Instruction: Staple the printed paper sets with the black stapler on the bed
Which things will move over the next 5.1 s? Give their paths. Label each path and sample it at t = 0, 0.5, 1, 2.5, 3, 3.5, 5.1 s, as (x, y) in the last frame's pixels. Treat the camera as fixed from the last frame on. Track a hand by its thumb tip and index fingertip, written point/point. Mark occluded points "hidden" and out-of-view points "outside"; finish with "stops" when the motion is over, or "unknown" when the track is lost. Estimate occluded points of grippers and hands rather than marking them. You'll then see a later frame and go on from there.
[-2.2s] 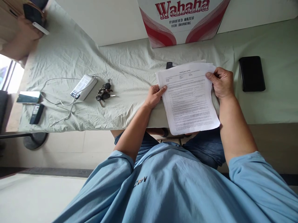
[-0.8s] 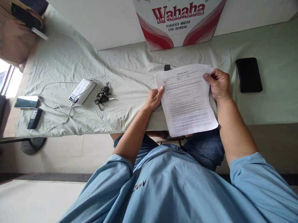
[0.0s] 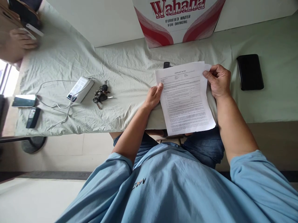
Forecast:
stack of printed white papers: (185, 99) (184, 100) (182, 97) (212, 78) (204, 89) (209, 84) (198, 100)
left hand: (163, 82)/(160, 95) (164, 83)/(163, 94) (164, 82)/(160, 93) (152, 99)/(155, 88) unknown
right hand: (202, 67)/(207, 73) (199, 67)/(206, 73) (207, 64)/(211, 69) (223, 110)/(235, 95) (217, 104)/(225, 93) (219, 104)/(229, 89) (230, 105)/(237, 101)

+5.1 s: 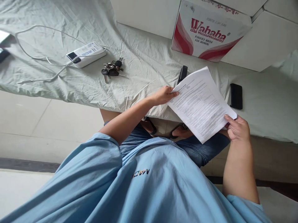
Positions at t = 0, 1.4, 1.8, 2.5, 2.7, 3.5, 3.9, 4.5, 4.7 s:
stack of printed white papers: (201, 104) (193, 114) (189, 113) (188, 113) (189, 113) (195, 113) (195, 111) (194, 104) (195, 103)
left hand: (182, 94)/(173, 99) (174, 87)/(174, 90) (173, 84)/(174, 87) (172, 85)/(180, 79) (173, 85)/(181, 80) (181, 92)/(181, 93) (181, 99)/(180, 99) (181, 93)/(175, 97) (182, 95)/(172, 96)
right hand: (221, 114)/(225, 113) (207, 87)/(209, 95) (208, 92)/(207, 95) (208, 91)/(207, 93) (208, 90)/(207, 93) (224, 94)/(218, 97) (225, 95)/(220, 97) (213, 95)/(213, 96) (213, 96)/(214, 97)

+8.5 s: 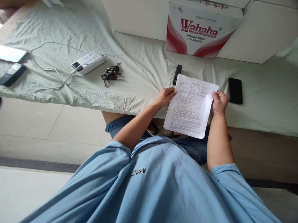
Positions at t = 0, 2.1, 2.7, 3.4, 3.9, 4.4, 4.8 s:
stack of printed white papers: (190, 105) (191, 97) (205, 86) (200, 90) (200, 83) (203, 88) (198, 97)
right hand: (212, 91)/(213, 96) (209, 123)/(206, 125) (192, 128)/(194, 123) (212, 107)/(219, 100) (211, 104)/(217, 98) (211, 106)/(217, 98) (212, 113)/(213, 112)

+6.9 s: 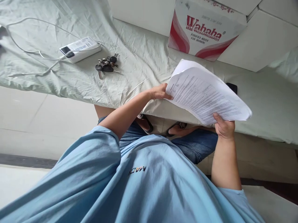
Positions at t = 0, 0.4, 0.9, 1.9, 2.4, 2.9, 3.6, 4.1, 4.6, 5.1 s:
stack of printed white papers: (205, 94) (205, 97) (197, 112) (190, 110) (186, 102) (185, 102) (183, 110) (179, 111) stops
left hand: (174, 101)/(175, 95) (177, 96)/(175, 96) (179, 108)/(170, 106) (181, 89)/(180, 88) (182, 89)/(179, 91) (180, 91)/(182, 93) unknown
right hand: (212, 113)/(220, 102) (214, 115)/(217, 113) (214, 116)/(223, 95) (209, 90)/(208, 96) (211, 92)/(207, 101) (207, 92)/(208, 92) (203, 90)/(208, 86) (182, 79)/(180, 80) (181, 81)/(181, 82) (182, 81)/(180, 83)

